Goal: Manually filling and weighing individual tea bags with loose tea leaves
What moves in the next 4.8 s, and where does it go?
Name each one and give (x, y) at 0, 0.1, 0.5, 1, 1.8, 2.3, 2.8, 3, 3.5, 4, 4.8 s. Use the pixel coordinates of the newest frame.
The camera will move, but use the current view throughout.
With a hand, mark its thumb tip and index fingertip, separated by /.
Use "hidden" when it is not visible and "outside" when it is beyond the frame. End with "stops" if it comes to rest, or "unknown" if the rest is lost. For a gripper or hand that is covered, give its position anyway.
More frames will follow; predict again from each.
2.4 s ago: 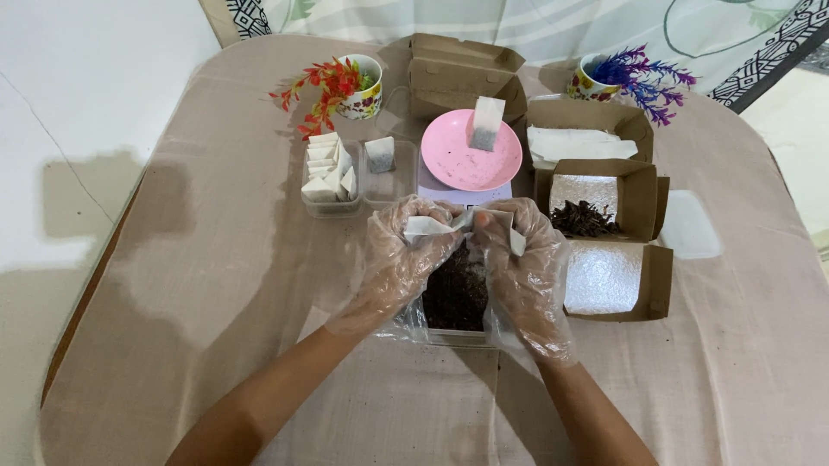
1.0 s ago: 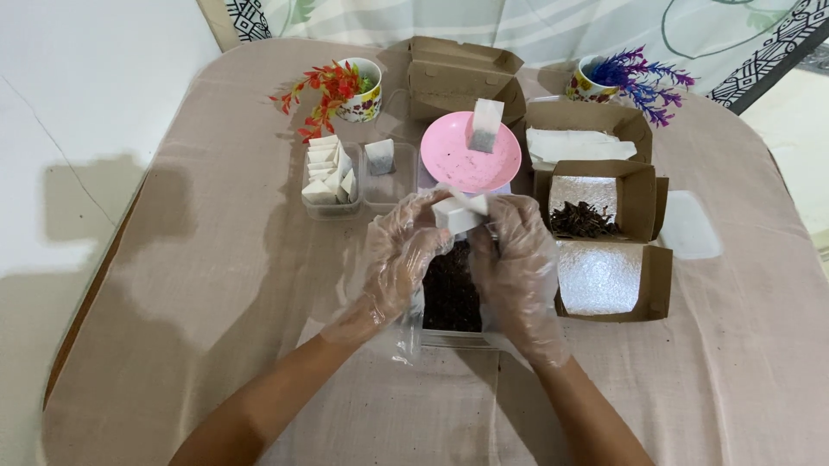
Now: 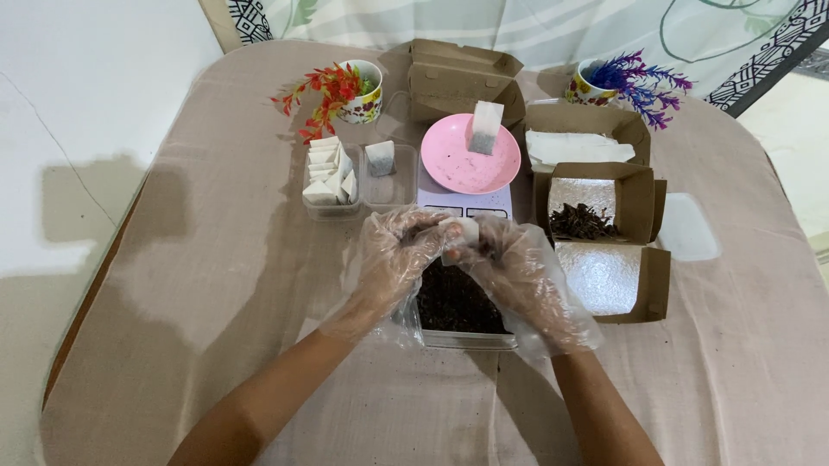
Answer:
filled white tea bag: (460, 234) (459, 235) (467, 239) (488, 176) (444, 124) stops
filled white tea bag: (486, 128) (486, 128) (486, 128) (486, 128) (480, 127) (481, 115) (477, 179) (481, 174) (475, 164) (480, 181) (493, 194)
left hand: (455, 222)/(452, 217) (458, 224)/(454, 216) (475, 239)/(462, 229) (465, 248)/(459, 249) (450, 224)/(427, 260) (461, 242)/(463, 242) (476, 198)/(455, 160) (480, 167)/(475, 166) (494, 143)/(484, 167) (486, 153)/(484, 166) (490, 168)/(504, 162)
right hand: (441, 248)/(454, 255) (445, 251)/(455, 258) (458, 241)/(456, 232) (498, 169)/(500, 172) (480, 94)/(482, 88) (492, 100)/(494, 99) (489, 167)/(497, 171) (484, 173)/(493, 168) (492, 144)/(489, 147) (486, 171)/(489, 150) (503, 172)/(499, 183)

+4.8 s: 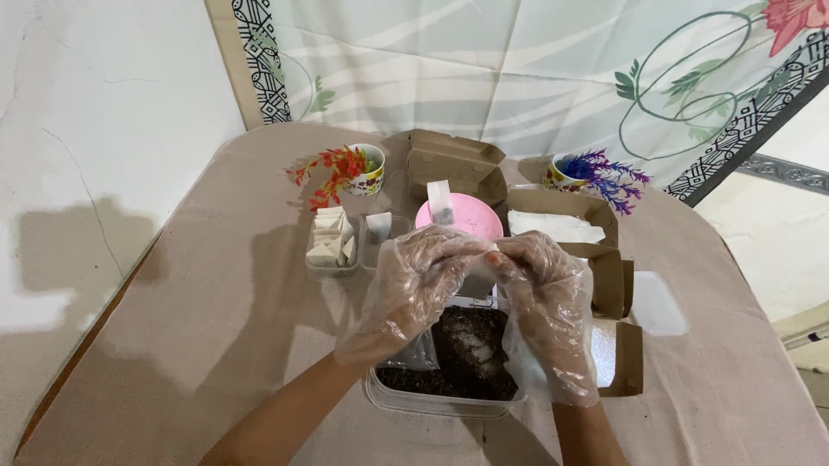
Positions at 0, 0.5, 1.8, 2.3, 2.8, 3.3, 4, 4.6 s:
filled white tea bag: (479, 268) (478, 272) (470, 279) (467, 281) (465, 273) (467, 287) hidden hidden
left hand: (477, 247)/(489, 242) (486, 274)/(477, 255) (469, 270)/(463, 255) (465, 270)/(462, 267) (481, 284)/(478, 278) (485, 283)/(471, 295) (315, 165)/(304, 213) (293, 179)/(295, 211)
right hand: (487, 250)/(484, 259) (477, 263)/(479, 264) (478, 265)/(477, 264) (474, 269)/(468, 263) (470, 272)/(477, 276) (470, 282)/(476, 277) (396, 207)/(393, 219) (375, 229)/(379, 236)

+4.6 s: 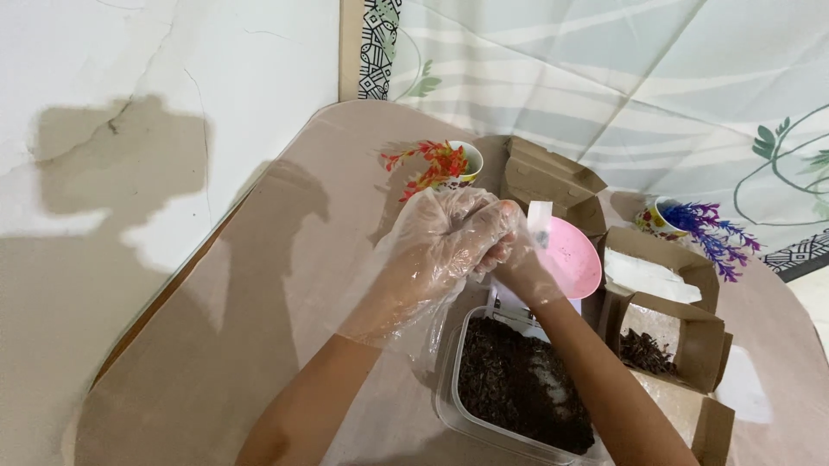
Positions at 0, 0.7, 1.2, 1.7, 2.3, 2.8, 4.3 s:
left hand: (501, 211)/(490, 245) (528, 226)/(496, 253) (518, 235)/(518, 245) (528, 305)/(545, 301) (526, 336)/(526, 340) (493, 321)/(489, 321) (625, 304)/(620, 299)
right hand: (482, 245)/(483, 253) (485, 257)/(491, 254) (523, 288)/(517, 290) (569, 377)/(567, 384) (655, 280)/(655, 279) (664, 267)/(659, 266) (601, 346)/(586, 332)

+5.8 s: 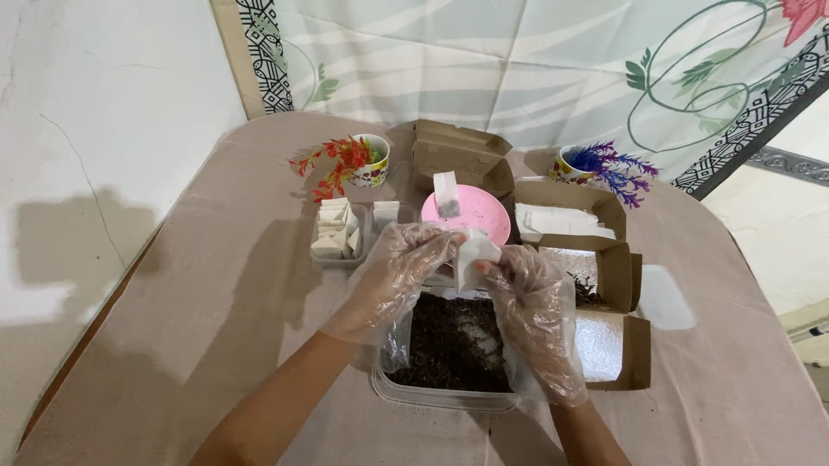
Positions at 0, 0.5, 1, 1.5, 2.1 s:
empty white tea bag: (474, 256) (482, 254) (479, 264) (477, 278) (460, 251)
left hand: (414, 234)/(452, 237) (435, 242)/(435, 216) (483, 253)/(469, 264) (462, 256)/(454, 272) (443, 230)/(444, 242)
right hand: (478, 263)/(492, 281) (473, 259)/(491, 266) (483, 268)/(501, 244) (483, 274)/(478, 255) (430, 360)/(413, 313)

